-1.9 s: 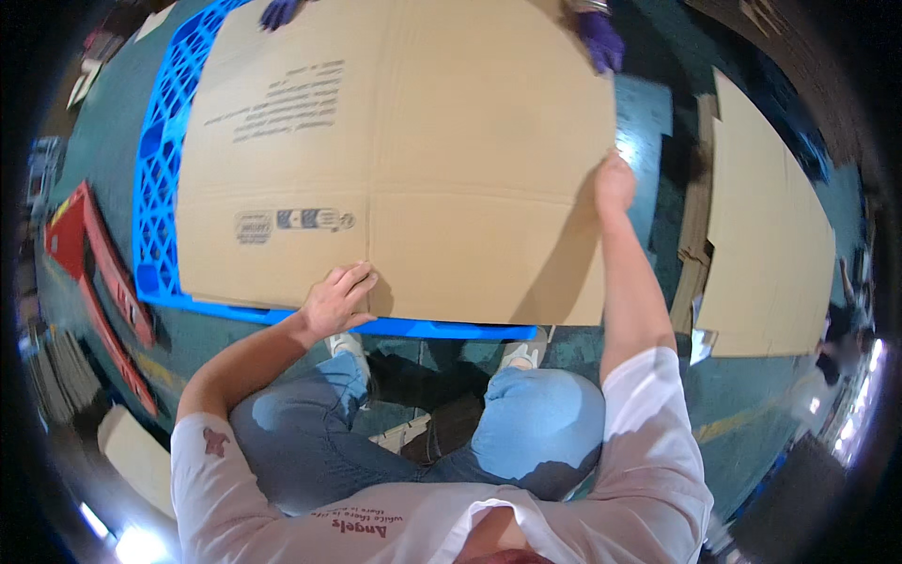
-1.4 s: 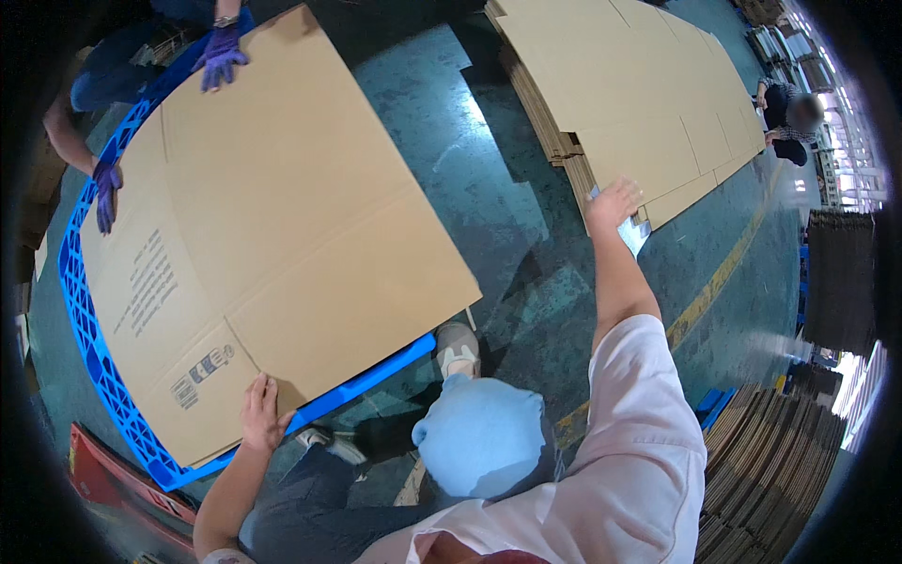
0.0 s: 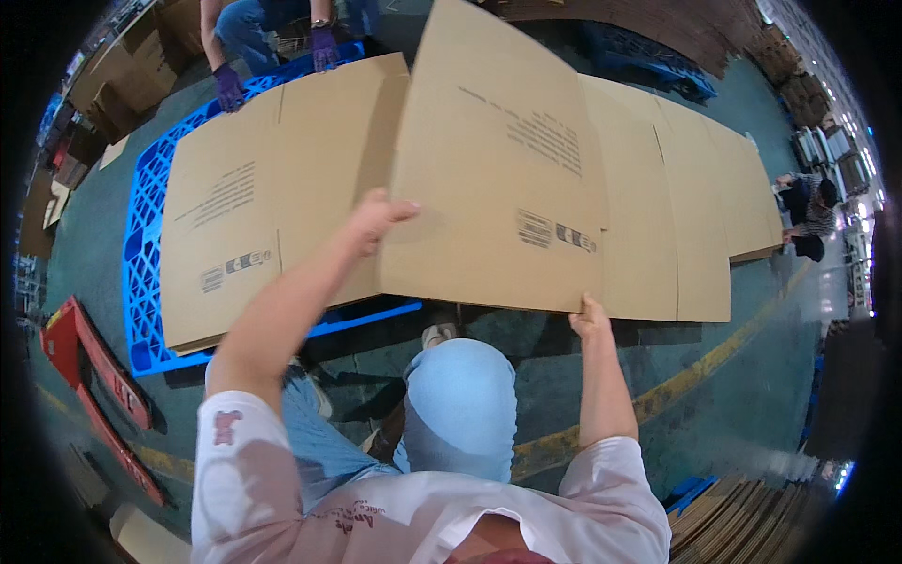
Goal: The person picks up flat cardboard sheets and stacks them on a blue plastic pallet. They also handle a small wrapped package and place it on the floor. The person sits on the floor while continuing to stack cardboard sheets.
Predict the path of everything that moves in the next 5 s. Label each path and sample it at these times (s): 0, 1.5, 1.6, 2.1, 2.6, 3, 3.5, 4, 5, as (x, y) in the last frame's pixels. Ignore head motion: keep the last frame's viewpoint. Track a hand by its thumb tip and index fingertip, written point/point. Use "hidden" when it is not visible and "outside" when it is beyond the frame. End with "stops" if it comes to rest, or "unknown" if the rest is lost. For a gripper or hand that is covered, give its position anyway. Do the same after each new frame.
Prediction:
flat printed cardboard sheet: (543, 190) (324, 195) (294, 210) (287, 219) (306, 220) (307, 220) (311, 203) (327, 183) (327, 183)
flat printed cardboard sheet: hidden hidden (639, 149) (639, 149) (639, 149) (639, 149) (639, 149) (633, 154) (647, 195)
left hand: (417, 206)/(412, 200) (302, 313)/(301, 307) (303, 315)/(303, 308) (307, 313)/(300, 285) (307, 322)/(304, 294) (309, 323)/(307, 294) (307, 323)/(306, 300) (294, 329)/(297, 298) (516, 233)/(530, 241)
right hand: (585, 289)/(582, 285) (515, 243)/(534, 220) (436, 254)/(433, 216) (344, 297)/(319, 283) (470, 123)/(474, 134) (461, 123)/(471, 133) (452, 148)/(462, 142) (586, 252)/(593, 245) (761, 300)/(754, 288)

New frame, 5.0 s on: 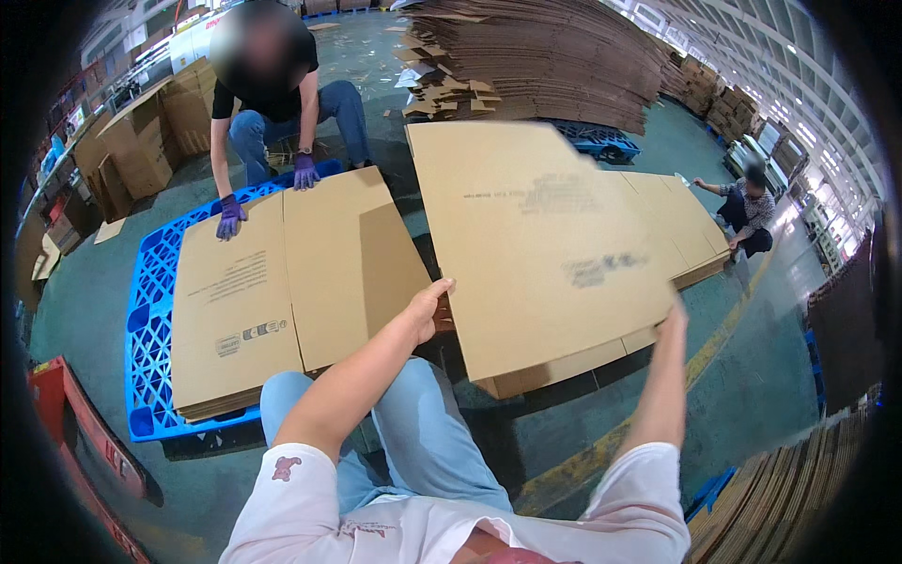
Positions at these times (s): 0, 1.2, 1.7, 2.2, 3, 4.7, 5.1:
flat printed cardboard sheet: (550, 247) (317, 259) (327, 284) (327, 295) (293, 320) (270, 299) (270, 299)
flat printed cardboard sheet: hidden (603, 223) (603, 223) (603, 223) (603, 223) (518, 217) (515, 233)
left hand: (452, 283)/(464, 290) (133, 343)/(125, 321) (284, 380)/(285, 350) (293, 382)/(292, 372) (294, 378)/(290, 371) (276, 378)/(273, 357) (274, 369)/(276, 361)
right hand: (667, 286)/(659, 282) (298, 338)/(292, 340) (460, 283)/(464, 285) (476, 278)/(485, 268) (328, 370)/(312, 363) (446, 246)/(436, 243) (608, 259)/(607, 246)

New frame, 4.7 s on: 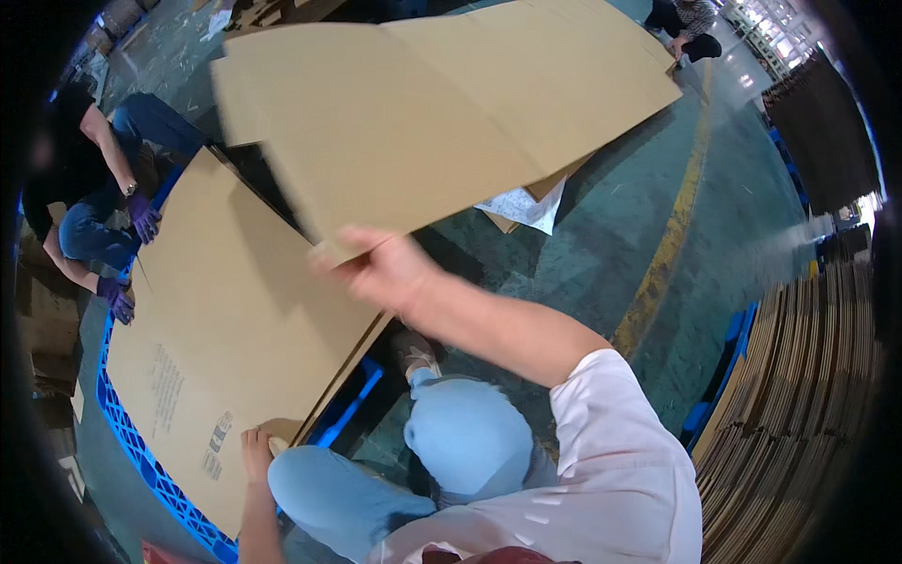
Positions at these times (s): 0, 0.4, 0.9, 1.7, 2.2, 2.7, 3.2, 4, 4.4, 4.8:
flat printed cardboard sheet: (444, 113) (451, 142) (431, 156) (245, 333) (229, 355) (234, 348) (216, 381) (254, 364) stops
left hand: (283, 449)/(264, 431) (274, 443)/(269, 430) (293, 444)/(280, 424) (306, 441)/(291, 428) (316, 482)/(304, 463) (282, 459)/(274, 451) (279, 457)/(268, 450) (169, 480)/(178, 486) (164, 480)/(176, 492) (170, 465)/(171, 472)
right hand: (347, 228)/(331, 227) (634, 145)/(619, 117) (466, 242)/(466, 226) outside (443, 239)/(457, 235) (372, 278)/(365, 247) (292, 423)/(272, 430) (279, 178)/(294, 173) (276, 188)/(297, 184) (272, 194)/(297, 182)

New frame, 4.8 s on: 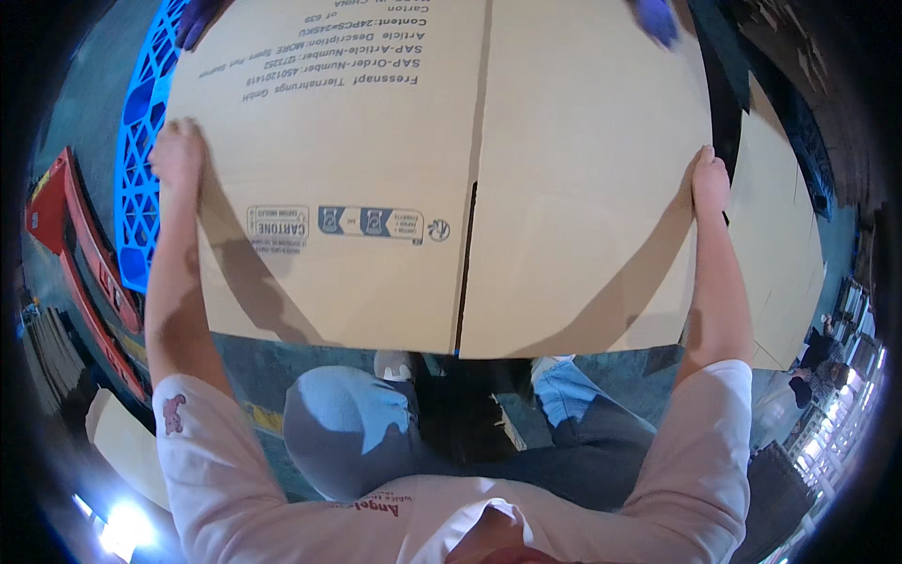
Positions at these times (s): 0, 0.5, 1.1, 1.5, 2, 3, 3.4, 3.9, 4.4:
flat printed cardboard sheet: (458, 169) (447, 154) (514, 124) (514, 124) (514, 124) (514, 124) (514, 124) hidden hidden
flat printed cardboard sheet: (775, 240) (775, 240) (775, 240) (766, 259) (806, 333) (778, 348) (744, 351) (698, 341) (589, 229)
left hand: (191, 124)/(179, 129) (446, 334)/(467, 281) (436, 317)/(454, 273) (417, 323)/(439, 277) (485, 317)/(502, 272) (683, 419)/(691, 403) (666, 503)/(685, 476) (166, 386)/(158, 358) (263, 280)/(239, 252)
right hand: (702, 142)/(704, 157) (611, 235)/(640, 199) (505, 273)/(505, 228) (715, 287)/(709, 284) (819, 386)/(814, 386) (763, 438)/(771, 433) (687, 398)/(680, 386) (627, 392)/(615, 368) (671, 345)/(653, 312)

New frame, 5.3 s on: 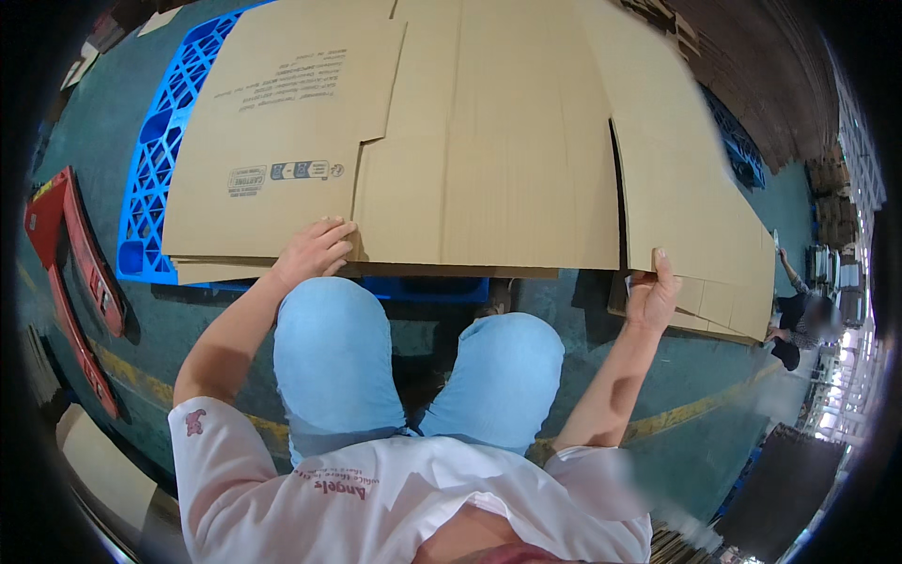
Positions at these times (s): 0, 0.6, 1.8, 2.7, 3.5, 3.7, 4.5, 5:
flat printed cardboard sheet: (451, 148) (356, 150) (362, 147) (433, 125) (433, 125) (433, 125) (433, 125) hidden
flat printed cardboard sheet: (719, 307) (719, 307) (719, 307) (689, 214) (794, 334) (701, 361) (651, 319) (377, 135)
white paper sheet: hidden hidden hidden (642, 307) (756, 307) (800, 435) (568, 308) (196, 328)
left hand: (346, 260)/(348, 249) (367, 257)/(370, 248) (172, 138)/(167, 158) (156, 265)/(148, 265) (468, 172)/(490, 144) (645, 248)/(619, 225) (560, 243)/(556, 233) (112, 139)/(127, 122)
right hand: (660, 251)/(666, 243) (404, 248)/(383, 223) (575, 122)/(575, 137) (604, 293)/(631, 285) (752, 311)/(770, 297) unknown

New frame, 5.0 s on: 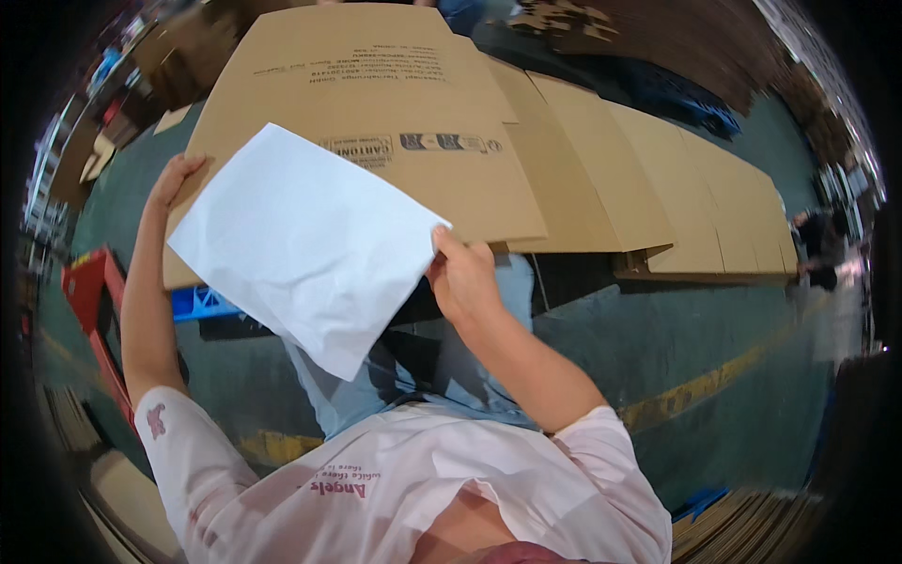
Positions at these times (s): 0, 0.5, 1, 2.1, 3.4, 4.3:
flat printed cardboard sheet: (409, 134) (426, 170) (426, 170) (451, 167) (409, 182) (405, 177)
white paper sheet: (307, 243) (381, 270) (464, 305) (434, 238) (454, 263) (454, 263)
left hand: (216, 160)/(224, 154) (336, 239)/(344, 202) (378, 252)/(407, 217) (352, 184)/(392, 158) (427, 254)/(426, 234) (432, 249)/(432, 222)
right hand: (454, 231)/(450, 220) (410, 275)/(402, 277) (498, 247)/(487, 248) (496, 229)/(491, 223) (562, 184)/(554, 161) (503, 226)/(487, 207)

